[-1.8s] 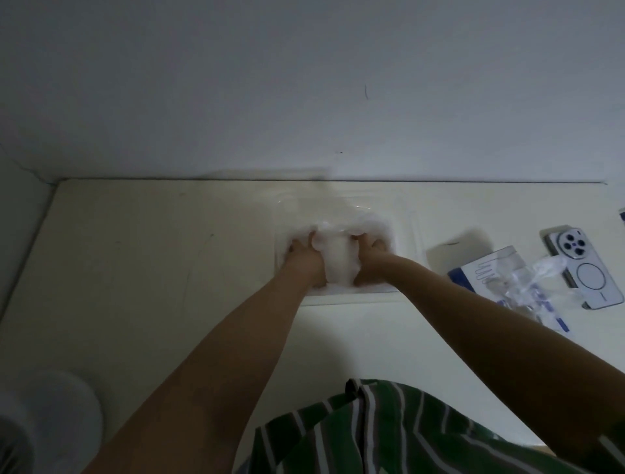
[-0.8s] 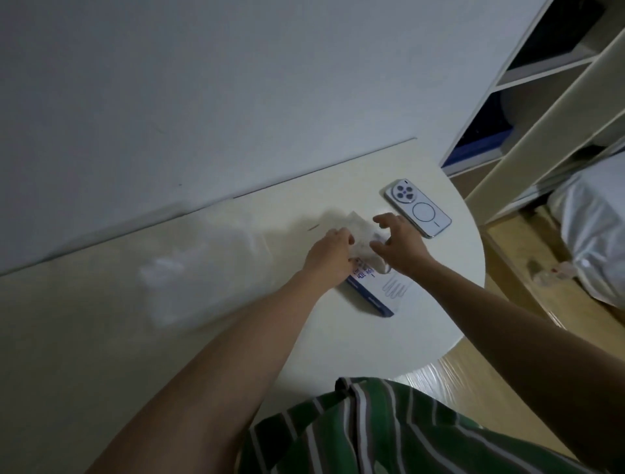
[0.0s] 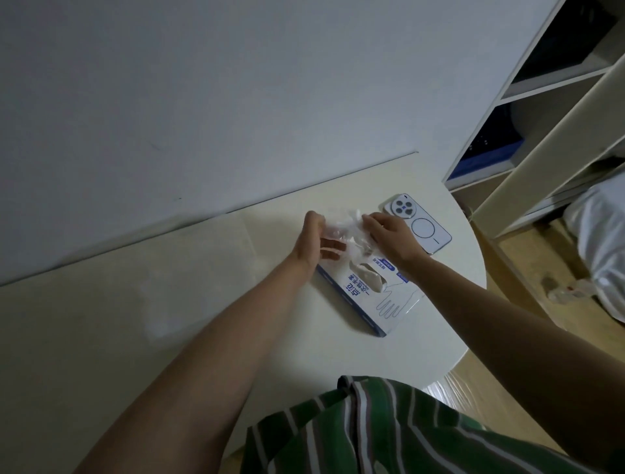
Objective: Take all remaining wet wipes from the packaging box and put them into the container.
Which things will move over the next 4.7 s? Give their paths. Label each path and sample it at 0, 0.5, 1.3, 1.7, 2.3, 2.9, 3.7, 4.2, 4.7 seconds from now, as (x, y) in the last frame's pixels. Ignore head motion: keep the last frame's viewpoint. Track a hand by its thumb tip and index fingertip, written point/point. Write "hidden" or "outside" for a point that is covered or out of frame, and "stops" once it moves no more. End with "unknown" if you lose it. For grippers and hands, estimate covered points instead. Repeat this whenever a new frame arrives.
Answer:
thin translucent wipe sheet: (346, 233) (290, 238) (214, 264) (212, 282) hidden hidden hidden hidden hidden
thin translucent wipe sheet: hidden hidden hidden hidden hidden hidden (371, 279) (369, 266) (377, 257)
left hand: (328, 212)/(347, 231) (242, 219)/(244, 223) (171, 276)/(169, 259) (209, 314)/(183, 281) (193, 254)/(184, 249) (352, 292)/(349, 273) (356, 293)/(344, 266) stops
right hand: (363, 218)/(366, 240) (320, 201)/(319, 222) (206, 291)/(191, 273) (221, 292)/(217, 265) (213, 243)/(202, 247) (362, 275)/(368, 278) (371, 264)/(369, 260) (375, 239)/(371, 242) (396, 209)/(388, 221)

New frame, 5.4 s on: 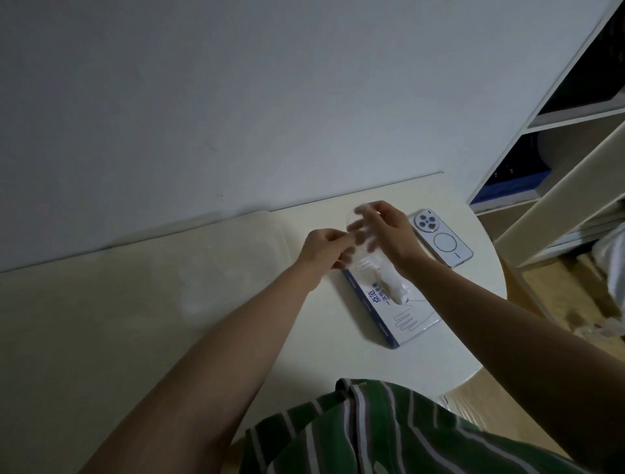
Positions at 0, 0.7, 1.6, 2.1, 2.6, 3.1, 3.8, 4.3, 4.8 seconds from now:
white and blue packaging box: (393, 298) (363, 284) (366, 273) (366, 273) (366, 273) (366, 273) (366, 273) (366, 273) (364, 279)
thin translucent wipe sheet: (371, 256) (312, 242) (246, 254) (235, 271) (239, 268) (238, 269) (240, 277) hidden hidden
left hand: (358, 229)/(354, 245) (284, 241)/(288, 240) (198, 258)/(217, 254) (210, 220)/(228, 233) (217, 236)/(216, 248) (187, 250)/(191, 258) (230, 309)/(211, 269) (219, 265)/(212, 255) (345, 259)/(346, 253)
right hand: (365, 208)/(356, 213) (348, 275)/(340, 261) (260, 220)/(265, 225) (238, 238)/(239, 240) (224, 244)/(239, 240) (232, 270)/(223, 252) (239, 272)/(251, 258) (239, 256)/(237, 253) (358, 258)/(368, 257)

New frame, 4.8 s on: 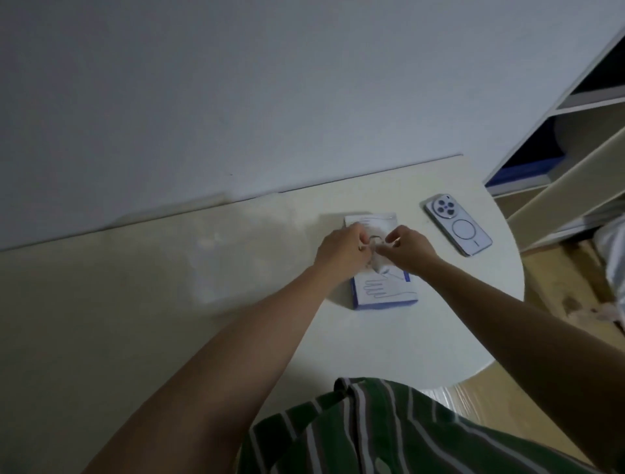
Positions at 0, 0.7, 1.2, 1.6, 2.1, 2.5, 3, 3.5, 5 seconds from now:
white and blue packaging box: (379, 266) (384, 258) (385, 257) (385, 257) (391, 272) (388, 257) stops
thin translucent wipe sheet: (380, 254) (386, 248) (385, 255) (378, 252) (367, 230) (341, 217) (287, 225) (260, 235) (248, 262)
left hand: (364, 246)/(364, 240) (403, 262)/(374, 245) (384, 247)/(383, 248) (368, 242)/(369, 245) (343, 217)/(347, 223) (314, 212)/(320, 216) (229, 207)/(228, 215) (227, 206)/(247, 223) (245, 289)/(224, 252)
right hand: (376, 245)/(385, 244) (387, 231)/(389, 239) (400, 236)/(385, 235) (399, 241)/(387, 239) (384, 245)/(386, 242) (371, 218)/(366, 220) (326, 193)/(332, 202) (261, 193)/(266, 202) (253, 266)/(256, 239)

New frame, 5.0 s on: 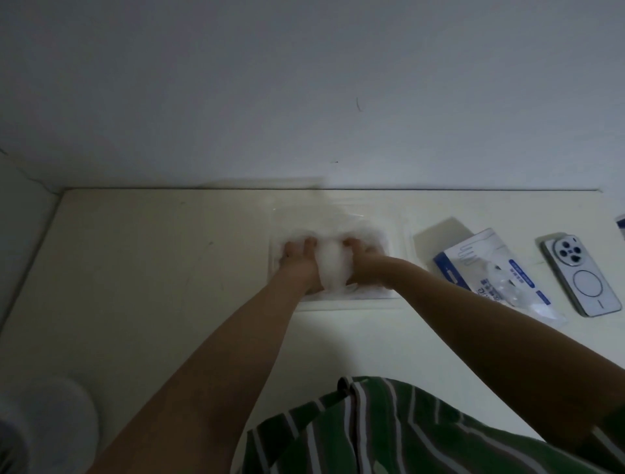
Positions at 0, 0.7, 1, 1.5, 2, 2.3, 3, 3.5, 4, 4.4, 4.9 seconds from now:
thin translucent wipe sheet: (500, 280) (504, 277) (505, 276) (497, 282) (489, 249) (455, 249) (368, 262) (333, 250) (332, 256) (333, 259) hidden
left hand: (326, 287)/(310, 241) (440, 246)/(440, 241) (496, 279)/(480, 284) (485, 254)/(498, 264) (480, 221)/(488, 238) (449, 241)/(441, 251) (366, 194)/(386, 224) (296, 241)/(297, 222) (320, 284)/(307, 243) (323, 279)/(310, 244) (414, 223)/(416, 226)
right hand: (341, 266)/(346, 236) (460, 235)/(464, 236) (506, 287)/(521, 299) (513, 287)/(500, 306) (527, 252)/(498, 247) (502, 244)/(504, 249) (360, 238)/(361, 238) (335, 263)/(332, 241) (343, 276)/(340, 239) (340, 284)/(343, 241) (452, 235)/(436, 237)

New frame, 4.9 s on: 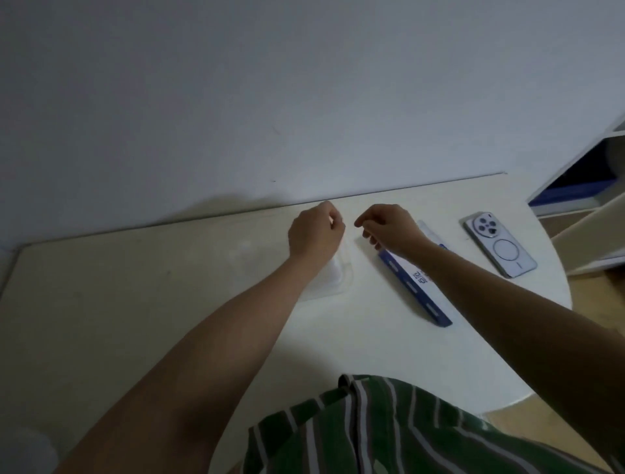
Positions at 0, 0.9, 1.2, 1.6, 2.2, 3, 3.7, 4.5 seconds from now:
white and blue packaging box: (422, 276) (440, 268) (446, 265) (449, 269) (449, 269) (449, 269) (436, 267) (425, 262)
thin translucent wipe sheet: hidden (436, 254) (437, 252) (436, 251) (438, 256) (421, 245) (411, 237) (383, 251)
left hand: (335, 218)/(338, 220) (419, 273)/(408, 251) (421, 275)/(407, 249) (432, 252)/(424, 251) (439, 251)/(430, 252) (413, 244)/(415, 252) (391, 224)/(400, 228) (337, 236)/(348, 239)
right hand: (370, 223)/(358, 227) (439, 237)/(441, 242) (441, 258)/(449, 264) (437, 254)/(441, 260) (451, 250)/(437, 244) (428, 258)/(434, 247) (429, 259)/(427, 261) (424, 226)/(417, 230)

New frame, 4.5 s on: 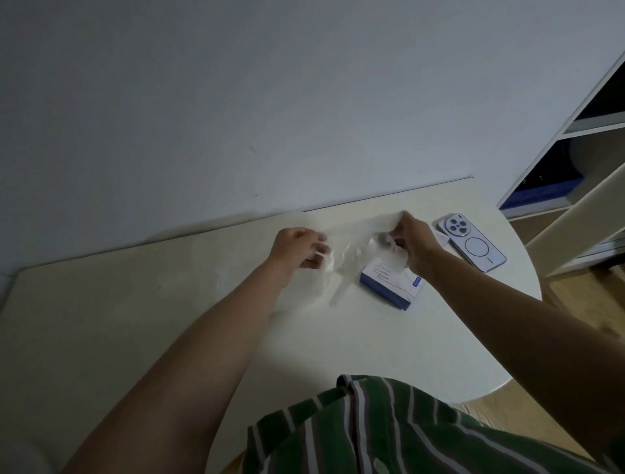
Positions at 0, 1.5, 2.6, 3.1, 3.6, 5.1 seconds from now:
thin translucent wipe sheet: (356, 250) (272, 257) (270, 271) (269, 263) hidden hidden
thin translucent wipe sheet: hidden hidden (436, 246) (436, 246) (436, 246) (413, 238)
left hand: (313, 239)/(324, 242) (249, 229)/(248, 241) (267, 281)/(253, 266) (258, 270)/(256, 268) (361, 231)/(363, 231) (424, 243)/(415, 237)
right hand: (393, 226)/(386, 229) (285, 233)/(291, 236) (282, 285)/(281, 259) (273, 280)/(272, 261) (380, 226)/(380, 233) (425, 220)/(431, 231)

